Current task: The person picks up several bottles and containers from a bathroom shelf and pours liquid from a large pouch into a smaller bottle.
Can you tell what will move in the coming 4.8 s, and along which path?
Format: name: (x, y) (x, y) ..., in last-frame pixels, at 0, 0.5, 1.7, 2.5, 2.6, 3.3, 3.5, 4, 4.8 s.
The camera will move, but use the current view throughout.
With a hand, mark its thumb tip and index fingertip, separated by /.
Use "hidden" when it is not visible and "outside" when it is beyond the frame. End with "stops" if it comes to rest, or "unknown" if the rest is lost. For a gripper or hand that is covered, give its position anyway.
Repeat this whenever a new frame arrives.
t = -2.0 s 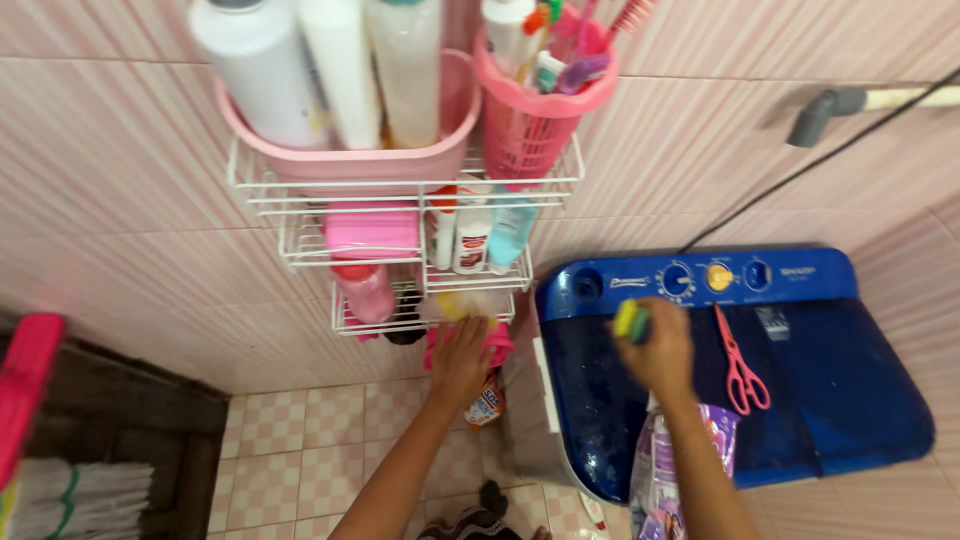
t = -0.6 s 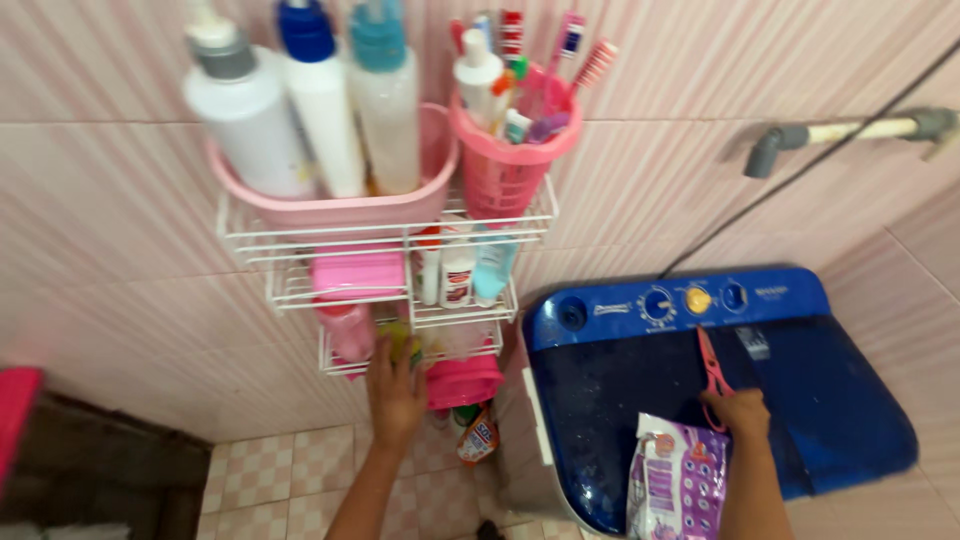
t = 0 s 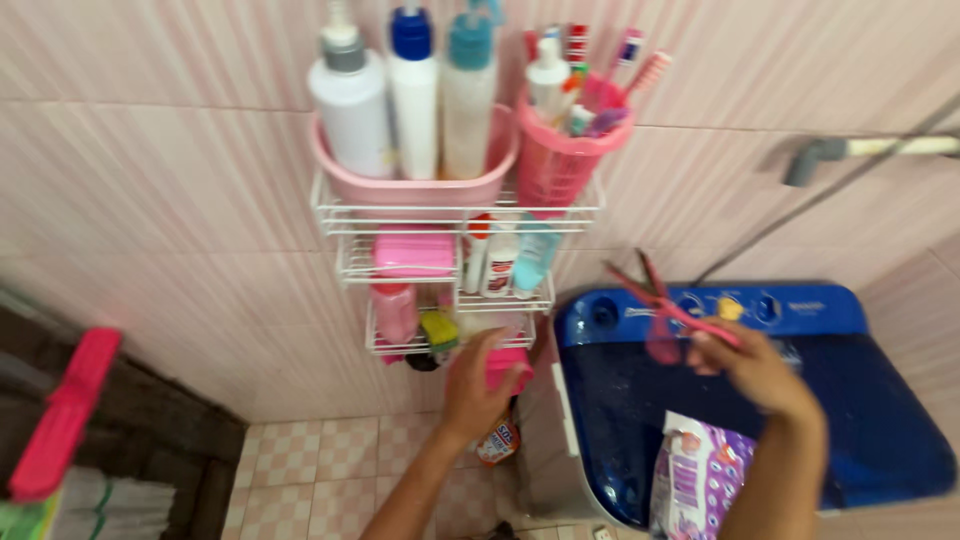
pink scissors: (666, 309) (870, 515) outside outside outside outside outside outside outside
left hand: (512, 362)/(500, 330) (797, 473)/(798, 507) outside outside outside outside outside outside outside
right hand: (700, 340)/(690, 343) outside outside outside outside outside outside outside outside

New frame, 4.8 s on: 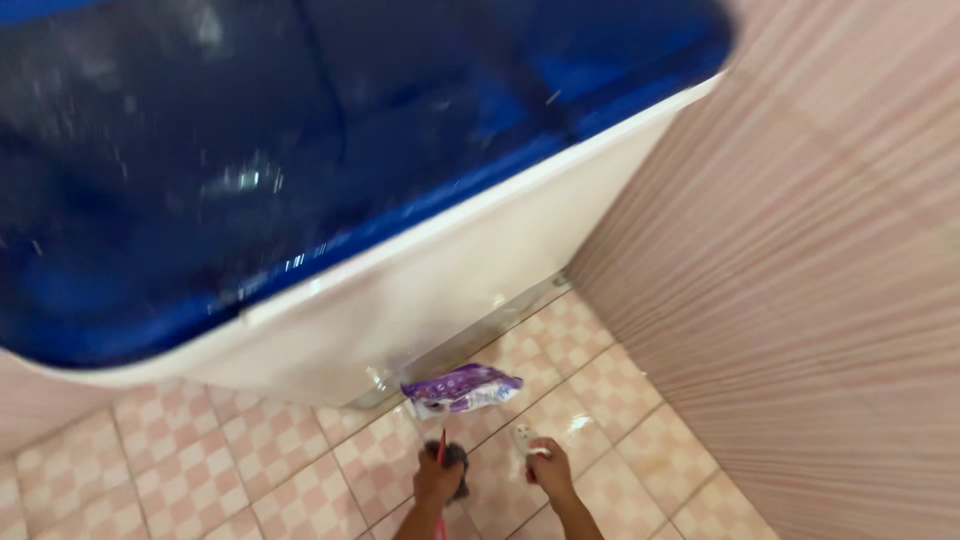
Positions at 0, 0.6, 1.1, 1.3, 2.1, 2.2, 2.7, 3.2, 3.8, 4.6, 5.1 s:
pink scissors: (441, 480) (843, 450) outside outside outside (922, 359) outside outside outside (488, 428) outside
steel wool scourer: (451, 463) outside outside outside outside outside outside outside outside (644, 345) hidden
small white bottle with red cap: (525, 445) outside outside outside outside outside outside outside outside (697, 304) outside
left hand: (465, 457)/(433, 447) (890, 393)/(901, 382) outside outside outside/(911, 349) outside/(885, 296) outside outside outside (642, 322)/(566, 256) outside
right hand: (525, 452)/(526, 438) outside outside outside outside outside outside outside outside (689, 306)/(696, 313) outside

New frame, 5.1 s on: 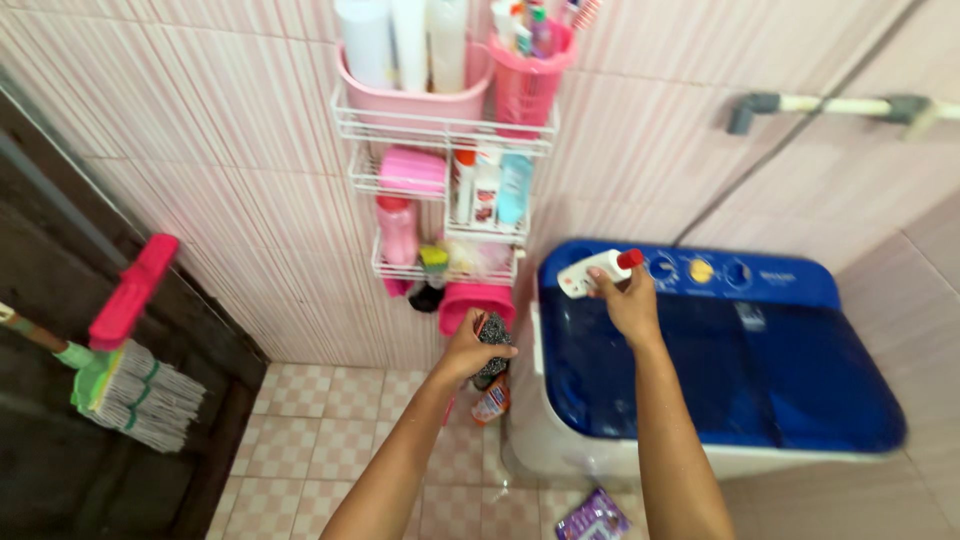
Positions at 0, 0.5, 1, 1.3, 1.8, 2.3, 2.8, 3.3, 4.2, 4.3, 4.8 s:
pink scissors: (453, 393) (439, 347) (465, 321) (443, 329) (494, 349) (527, 352) (537, 320) (507, 287) (526, 296) (501, 296) (547, 343)
steel wool scourer: (492, 345) (466, 284) (455, 274) (426, 294) (436, 262) (430, 225) (526, 273) (501, 256) stops
small white bottle with red cap: (595, 272) (465, 197) stops
left hand: (513, 350)/(491, 324) (488, 294)/(464, 270) (475, 266)/(459, 258) (429, 276)/(418, 281) (440, 278)/(427, 252) (438, 230)/(419, 209) (514, 291)/(515, 270) (492, 263)/(494, 244) (529, 265)/(540, 275) (515, 274)/(518, 277) (499, 327)/(505, 328)
right hand: (593, 270)/(602, 263) (463, 190)/(472, 171) (485, 274)/(484, 262) (448, 328)/(453, 307) (483, 356)/(477, 349) (518, 361)/(512, 355) (527, 296)/(527, 307) (500, 254)/(512, 266) (519, 299)/(517, 273) (497, 311)/(498, 284) (556, 335)/(547, 353)

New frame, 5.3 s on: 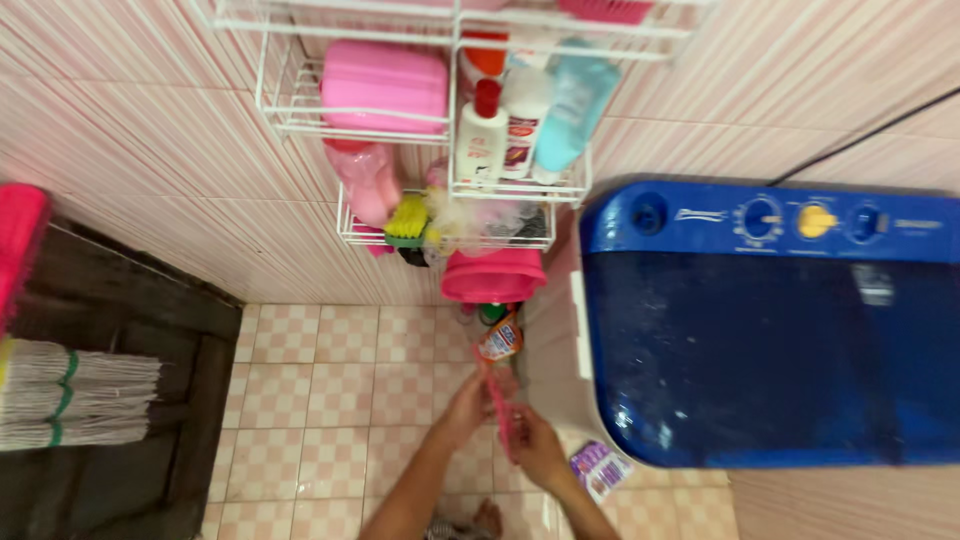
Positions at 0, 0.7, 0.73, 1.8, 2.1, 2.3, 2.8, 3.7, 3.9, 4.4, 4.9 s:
pink scissors: (501, 411) (441, 369) (441, 368) (422, 391) (420, 394) (415, 394) (391, 390) (717, 383) outside outside (914, 386)
orange and white SOS refill pouch: (499, 341) (507, 348) (509, 347) (451, 384) (448, 383) (443, 383) (417, 378) (685, 346) (825, 315) (793, 309) (815, 308)
clear plastic bottle: (465, 312) (465, 312) (465, 312) (484, 325) (478, 329) (464, 339) (452, 369) (847, 329) (906, 311) outside outside
pink bottle cap: hidden (476, 315) (476, 315) (500, 313) (483, 319) (454, 331) (522, 330) (908, 324) (951, 294) outside outside
left hand: (484, 374)/(502, 377) (460, 367)/(463, 366) (460, 367)/(463, 365) (443, 374)/(446, 372) (440, 377)/(442, 376) (434, 375)/(437, 374) (408, 375)/(411, 373) (699, 338)/(690, 328) (883, 296)/(856, 292) (840, 323)/(827, 264) (866, 385)/(844, 348)
right hand: (507, 439)/(500, 410) (497, 334)/(509, 332) (499, 333)/(511, 330) (483, 325)/(496, 305) (483, 329)/(496, 318) (461, 345)/(479, 325) (453, 374)/(452, 360) (772, 326)/(817, 310) (824, 321)/(860, 302) outside outside

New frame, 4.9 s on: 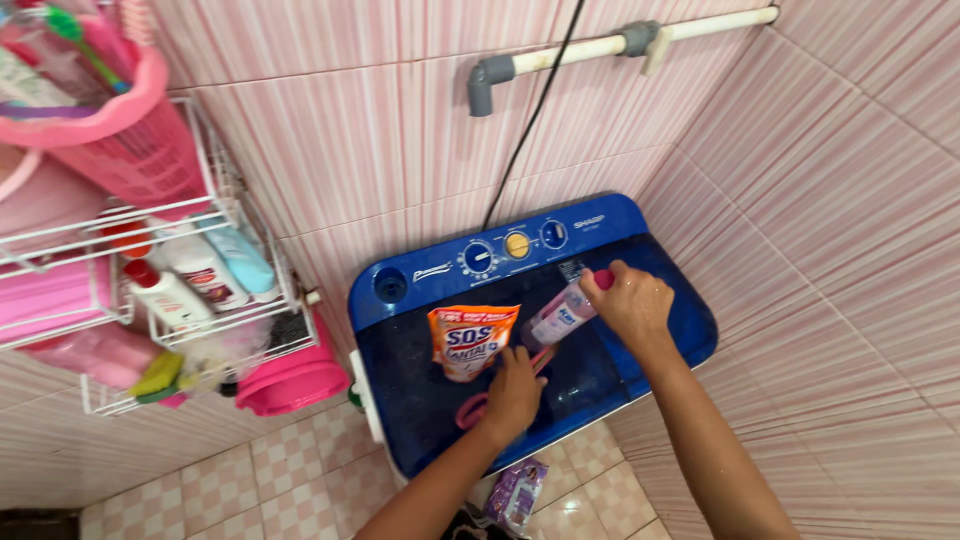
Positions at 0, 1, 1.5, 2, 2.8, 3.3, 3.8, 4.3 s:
pink scissors: (501, 390) (561, 358) (561, 358) (561, 358) (570, 380) (575, 393) (497, 341) (459, 336)
clear plastic bottle: (562, 314) (619, 379) (538, 393) (557, 261) (537, 290) stops
pink bottle cap: (602, 279) (682, 340) (609, 310) (566, 344) stops
left hand: (546, 381)/(525, 359) (665, 399)/(678, 364) (583, 418)/(584, 367) (589, 283)/(563, 237) (599, 313)/(535, 255) (463, 318)/(467, 297) (444, 309)/(444, 309) (434, 354)/(435, 314)
right hand: (583, 271)/(614, 284) (671, 329)/(693, 329) (601, 341)/(594, 318) (536, 358)/(550, 360) (527, 390)/(546, 379) (560, 431)/(590, 399) (534, 368)/(516, 288) (512, 343)/(501, 296)

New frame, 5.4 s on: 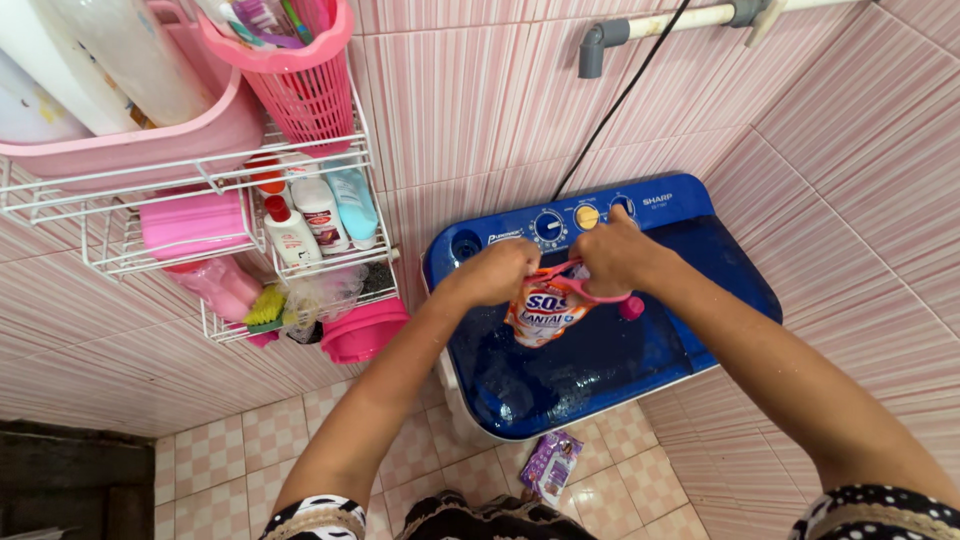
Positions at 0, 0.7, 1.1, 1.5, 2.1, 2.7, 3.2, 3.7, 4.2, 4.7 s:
pink scissors: (567, 278) (572, 280) (601, 362) (587, 361) (571, 344) stops
orange and white SOS refill pouch: (546, 309) (547, 316) (547, 316) (547, 316) (555, 307) (694, 261) (716, 247) (714, 241) (723, 243) (735, 246)
small orange pouch corner: hidden (524, 246) (515, 278) (536, 276) stops
left hand: (526, 279)/(525, 271) (514, 242)/(515, 238) (508, 274)/(505, 273) (502, 291)/(514, 288) (540, 325)/(544, 288) (708, 301)/(704, 273) (742, 271)/(733, 258) (745, 267)/(735, 255) (757, 270)/(747, 258) (766, 274)/(758, 258)
right hand: (579, 312)/(582, 270) (582, 316)/(599, 289) (597, 378)/(615, 362) (578, 370)/(590, 347) (575, 282)/(580, 280) (710, 203)/(717, 201) (705, 187)/(711, 187) (692, 181)/(700, 181) stops

